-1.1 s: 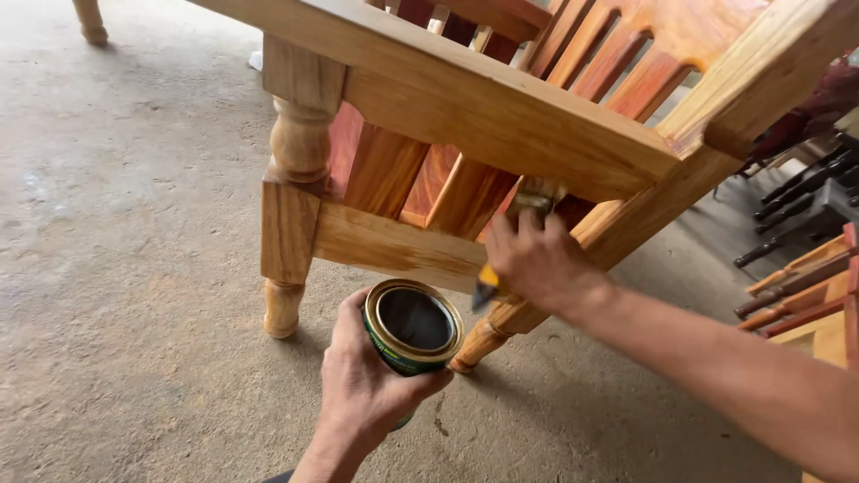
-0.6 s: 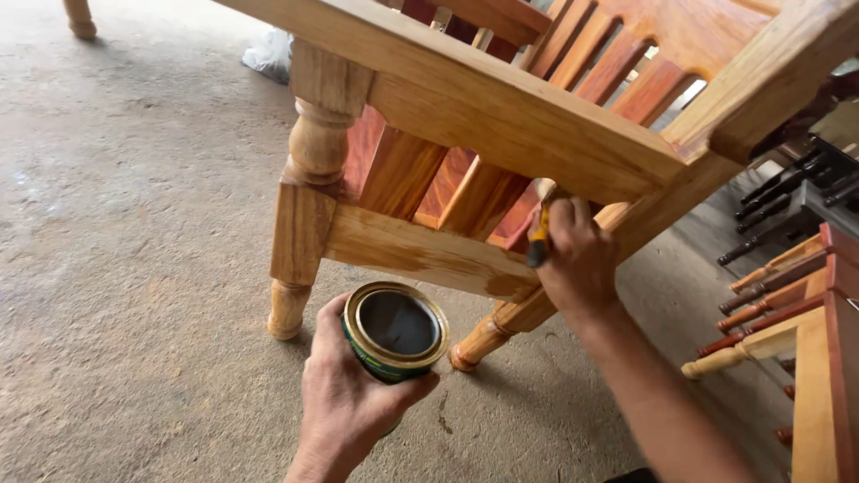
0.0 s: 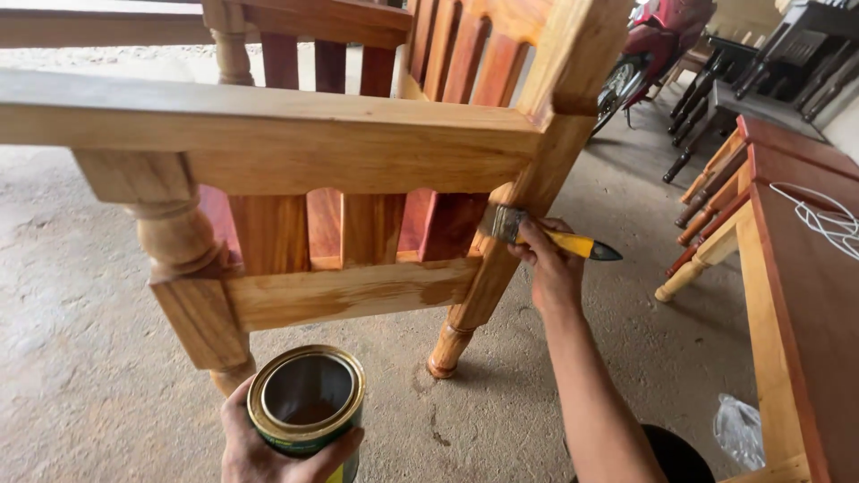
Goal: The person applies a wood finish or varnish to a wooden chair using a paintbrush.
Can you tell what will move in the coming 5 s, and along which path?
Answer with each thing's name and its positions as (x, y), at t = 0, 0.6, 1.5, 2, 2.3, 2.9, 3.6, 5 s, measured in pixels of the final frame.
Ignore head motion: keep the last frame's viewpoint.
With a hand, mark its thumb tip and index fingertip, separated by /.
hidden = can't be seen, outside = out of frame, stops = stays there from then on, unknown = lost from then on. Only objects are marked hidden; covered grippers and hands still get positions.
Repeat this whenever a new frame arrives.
green varnish can: (309, 413) (304, 405) (307, 410) (300, 414) (299, 414) (296, 419) (302, 410) (288, 433)
yellow-handled paintbrush: (548, 236) (484, 282) (492, 232) (453, 289) (473, 242) (496, 244) (478, 283) (387, 297)
left hand: (353, 432)/(264, 375) (345, 423)/(259, 375) (353, 419)/(265, 369) (352, 420)/(249, 375) (352, 422)/(249, 376) (349, 429)/(243, 376) (349, 424)/(258, 370) (340, 443)/(237, 391)
right hand: (539, 222)/(540, 219) (470, 283)/(474, 275) (463, 229)/(472, 225) (442, 287)/(447, 284) (453, 227)/(464, 218) (478, 260)/(482, 251) (447, 278)/(456, 272) (371, 288)/(380, 286)

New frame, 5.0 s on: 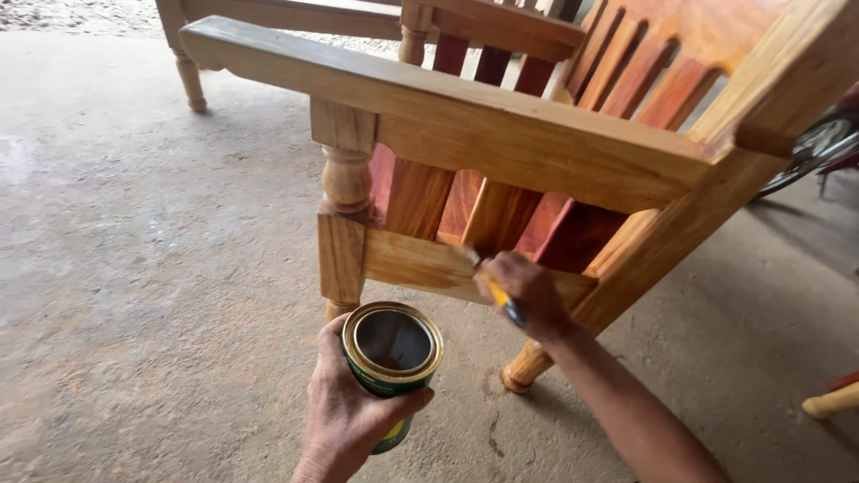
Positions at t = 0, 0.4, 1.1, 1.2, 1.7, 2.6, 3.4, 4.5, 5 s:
green varnish can: (391, 362) (389, 362) (441, 381) (449, 382) (449, 394) (459, 374) (437, 342) (215, 261) (199, 285)
yellow-handled paintbrush: (494, 286) (505, 255) (531, 326) (509, 344) (472, 367) (472, 351) (500, 306) (433, 304) (379, 318)
left hand: (431, 388)/(361, 314) (427, 388)/(360, 314) (471, 420)/(417, 346) (477, 422)/(422, 347) (479, 434)/(442, 353) (481, 410)/(441, 332) (463, 371)/(411, 312) (253, 258)/(155, 245) (214, 269)/(148, 268)
right hand: (481, 272)/(491, 273) (484, 252)/(496, 249) (501, 326)/(503, 331) (480, 349)/(488, 352) (457, 385)/(453, 364) (462, 362)/(477, 360) (483, 311)/(493, 312) (431, 300)/(427, 303) (371, 309)/(377, 299)

